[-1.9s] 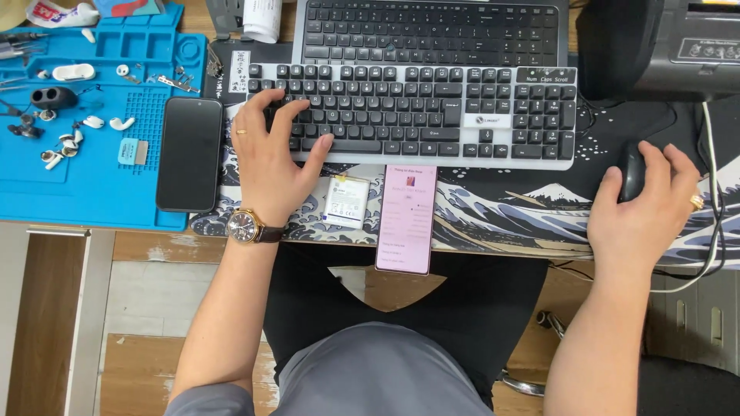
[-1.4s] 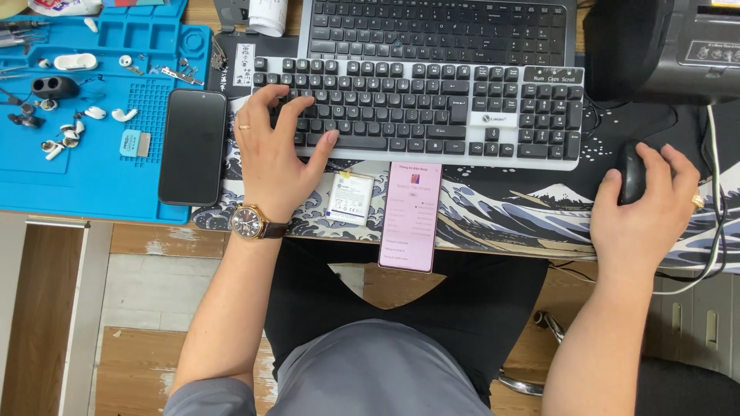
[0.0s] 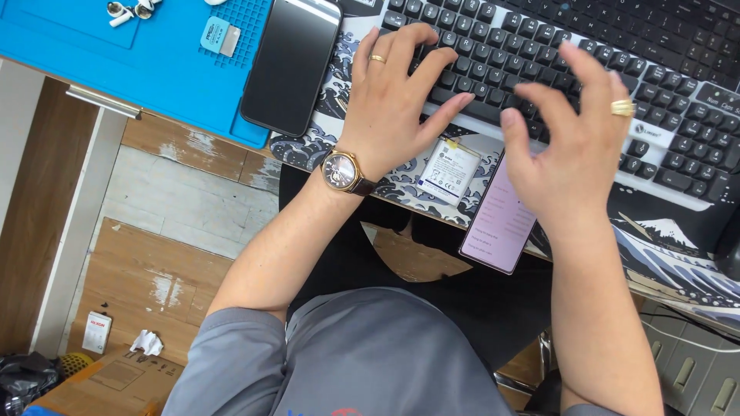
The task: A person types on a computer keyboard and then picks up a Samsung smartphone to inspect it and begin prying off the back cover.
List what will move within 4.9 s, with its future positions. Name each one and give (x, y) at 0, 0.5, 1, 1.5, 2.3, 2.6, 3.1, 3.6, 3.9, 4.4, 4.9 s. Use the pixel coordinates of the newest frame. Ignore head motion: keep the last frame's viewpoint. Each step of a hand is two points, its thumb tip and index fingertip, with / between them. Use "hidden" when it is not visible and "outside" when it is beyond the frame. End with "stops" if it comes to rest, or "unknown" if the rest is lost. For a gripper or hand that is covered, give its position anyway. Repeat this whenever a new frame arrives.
left hand: (468, 94)/(450, 59) (470, 92)/(453, 50) (497, 106)/(478, 40) (474, 96)/(459, 47) (481, 102)/(470, 45) (478, 97)/(465, 45) (476, 97)/(461, 46) (471, 97)/(458, 49) (469, 97)/(455, 50) stops
right hand: (509, 107)/(519, 89) (504, 86)/(532, 50) (538, 90)/(524, 60) (491, 123)/(489, 93) (632, 159)/(668, 138) (610, 149)/(632, 123) (622, 147)/(633, 125) (737, 232)/outside (714, 228)/(739, 242) (708, 225)/(733, 242) (727, 220)/outside

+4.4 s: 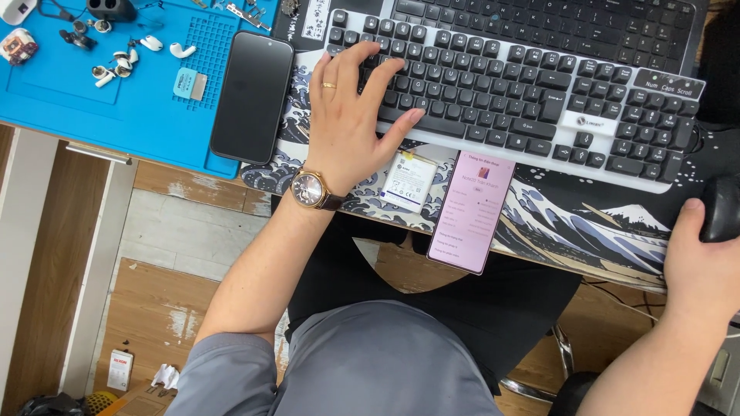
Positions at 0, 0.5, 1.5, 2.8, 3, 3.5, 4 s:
right hand: (696, 203)/(727, 218) (714, 196)/(735, 214) (704, 200)/(726, 222) (705, 200)/(722, 227) (702, 201)/(722, 224) (710, 202)/outside (716, 195)/outside

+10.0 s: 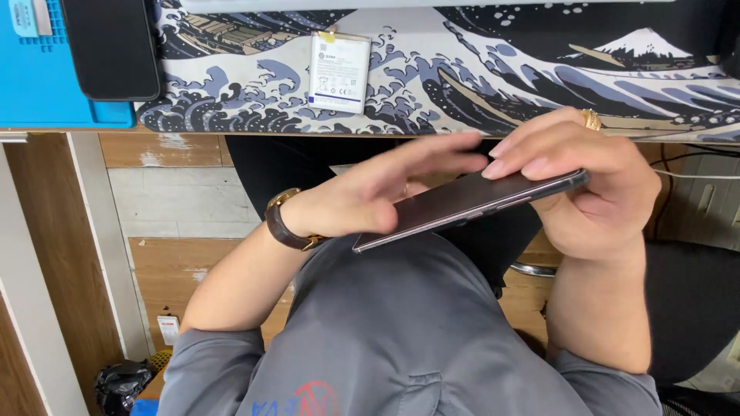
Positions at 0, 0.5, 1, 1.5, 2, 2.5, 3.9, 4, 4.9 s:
Samsung smartphone with bronze frame: (465, 203) (491, 200) (460, 201) (440, 231) (431, 234) (434, 236) (458, 177) (459, 174) (439, 145)
thin black adhesive strip: hidden hidden hidden hidden hidden hidden (506, 132) (508, 132) (477, 95)
left hand: (387, 214)/(475, 144) (456, 277)/(501, 178) (432, 268)/(476, 183) (415, 264)/(434, 251) (406, 269)/(433, 252) (411, 274)/(430, 250) (449, 241)/(469, 170) (453, 240)/(457, 154) (443, 196)/(392, 124)
right hand: (527, 179)/(537, 168) (570, 205)/(584, 187) (552, 195)/(552, 208) (522, 231)/(521, 223) (512, 237)/(517, 240) (514, 238)/(518, 243) (513, 151)/(528, 127) (519, 164)/(535, 141) (519, 132)/(517, 142)

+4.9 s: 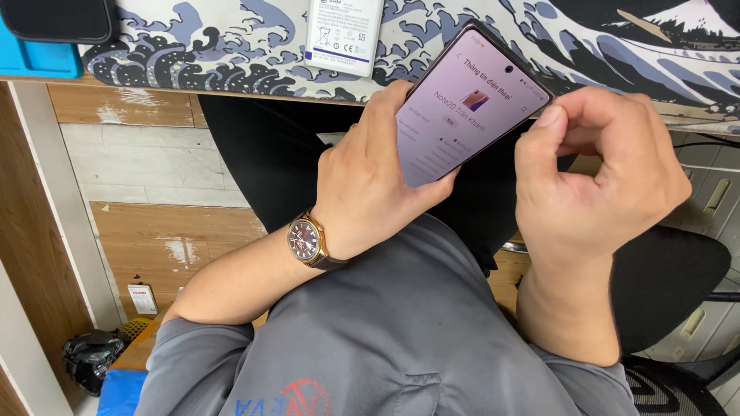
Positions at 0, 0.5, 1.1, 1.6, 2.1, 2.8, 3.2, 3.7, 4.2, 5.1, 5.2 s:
Samsung smartphone with bronze frame: (460, 116) (459, 126) (454, 123) (456, 129) (454, 184) (422, 193) (425, 236) (430, 264) (433, 291) (419, 199) (412, 207)
thin black adhesive strip: (513, 57) (510, 65) (507, 72) (503, 76) (515, 157) (449, 187) (443, 229) (467, 240) hidden hidden hidden
left hand: (456, 174)/(405, 87) (460, 207)/(428, 107) (440, 191)/(405, 97) (451, 208)/(421, 109) (437, 254)/(465, 164) (437, 238)/(430, 152) (427, 264)/(432, 192) (430, 288)/(448, 225) (440, 285)/(451, 254) (402, 195)/(406, 161) (412, 196)/(403, 169)
right hand: (559, 107)/(556, 118) (541, 124)/(556, 96) (551, 120)/(547, 121) (546, 114)/(552, 110) (546, 170)/(529, 172) (457, 209)/(468, 220) (460, 232)/(467, 233) (499, 205)/(507, 200) (627, 202)/(588, 172) (470, 209)/(462, 225) (465, 212)/(456, 225)

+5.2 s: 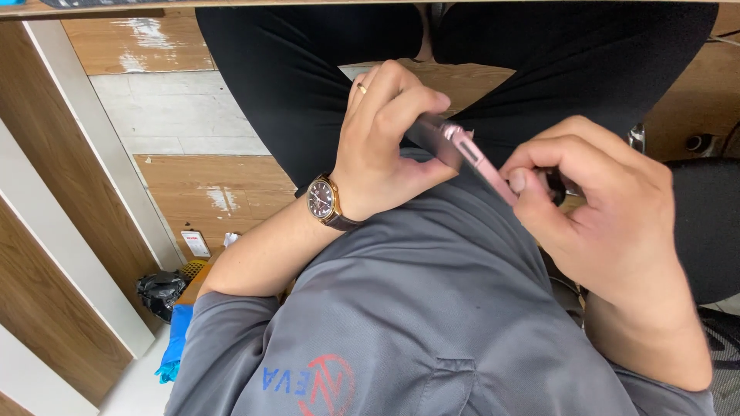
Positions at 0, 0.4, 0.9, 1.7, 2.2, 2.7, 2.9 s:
Samsung smartphone with bronze frame: (456, 153) (471, 151) (462, 176) (445, 168) (440, 167) (435, 168) (437, 172)
left hand: (455, 137)/(445, 101) (439, 137)/(456, 96) (449, 135)/(444, 125) (423, 168)/(431, 132) (415, 147)/(428, 127) (447, 142)/(421, 132) (454, 144)/(424, 133)
right hand: (530, 158)/(516, 176) (538, 162)/(531, 181) (538, 162)/(529, 176) (501, 192)/(495, 194) (483, 192)/(479, 190) (503, 185)/(492, 196) (505, 189)/(496, 202)

